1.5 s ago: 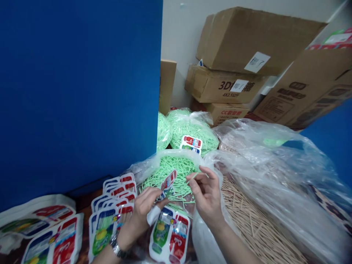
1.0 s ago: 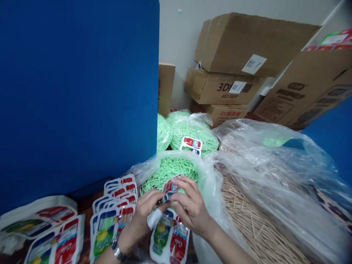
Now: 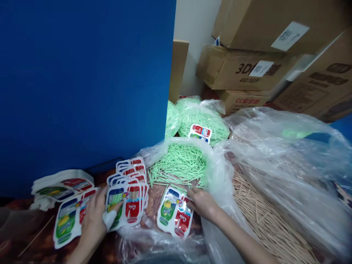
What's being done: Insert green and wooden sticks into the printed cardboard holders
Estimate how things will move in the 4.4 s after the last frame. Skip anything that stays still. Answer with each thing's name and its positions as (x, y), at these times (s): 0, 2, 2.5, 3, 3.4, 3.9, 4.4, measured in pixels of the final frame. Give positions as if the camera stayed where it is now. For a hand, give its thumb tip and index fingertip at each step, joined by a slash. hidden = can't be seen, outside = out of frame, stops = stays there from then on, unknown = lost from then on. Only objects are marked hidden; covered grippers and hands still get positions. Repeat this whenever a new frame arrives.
printed green and red soda-design pouch: (176, 212) hidden hidden (179, 248) (177, 234) (181, 229) (179, 228)
right hand: (189, 201)/(189, 198) (182, 184)/(177, 180) (176, 189)/(171, 185) (168, 178)/(164, 174) (170, 183)/(162, 178) (158, 188)/(151, 183) (155, 163)/(153, 165)

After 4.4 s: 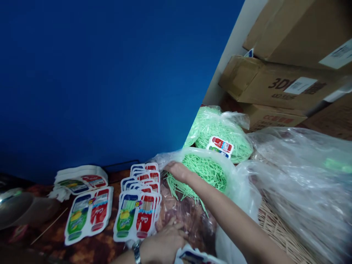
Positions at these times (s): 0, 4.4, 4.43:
left hand: (187, 263)/(194, 257) outside/(200, 258) outside/(200, 258)
right hand: (170, 171)/(167, 173) (188, 196)/(183, 192) (188, 197)/(183, 194)

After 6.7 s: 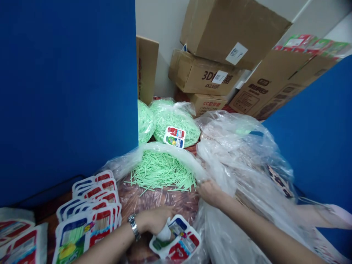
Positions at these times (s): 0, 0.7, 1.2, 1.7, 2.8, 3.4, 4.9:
printed green and red soda-design pouch: (177, 240) (182, 242) (186, 244) (186, 245) (200, 240) (200, 235) hidden
right hand: (200, 191)/(199, 195) (199, 181)/(196, 182) (193, 180)/(188, 178) (200, 184)/(183, 173) (181, 178)/(175, 173) (180, 175)/(178, 175) (159, 186)/(156, 180)

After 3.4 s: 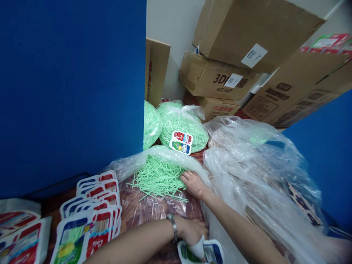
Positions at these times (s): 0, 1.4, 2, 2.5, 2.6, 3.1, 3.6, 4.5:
printed green and red soda-design pouch: (201, 253) hidden outside outside outside outside (169, 249) (170, 251)
right hand: (184, 181)/(182, 181) (161, 191)/(159, 184) (153, 212)/(145, 197) (151, 204)/(142, 195) (154, 196)/(146, 187) (168, 202)/(160, 199) (165, 192)/(161, 199) (192, 221)/(191, 206)

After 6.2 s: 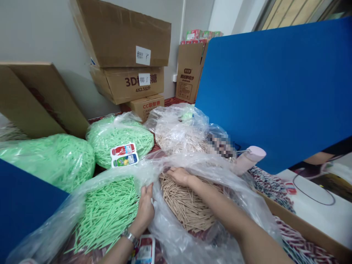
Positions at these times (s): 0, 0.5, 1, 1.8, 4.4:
large open clear plastic bag: (198, 205) (198, 203) (197, 200) (195, 198) (198, 205)
left hand: (149, 197)/(154, 182) (167, 187)/(172, 185) (161, 184)/(160, 187) (163, 179)/(162, 180) unknown
right hand: (169, 176)/(166, 175) (160, 174)/(158, 170) unknown

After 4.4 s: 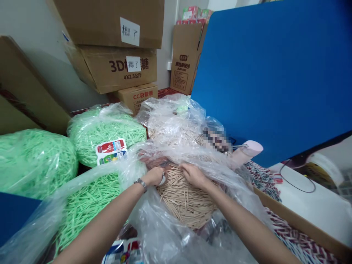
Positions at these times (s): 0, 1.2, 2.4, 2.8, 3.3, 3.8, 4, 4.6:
large open clear plastic bag: (193, 205) (193, 220) (191, 220) (191, 221) (189, 223) (189, 227) stops
right hand: (184, 170)/(177, 168) (182, 214)/(180, 205) (169, 209)/(168, 204) (179, 199)/(175, 196) (182, 234)/(185, 221) (190, 224)/(187, 219) (188, 235)/(186, 228) (204, 221)/(201, 215)

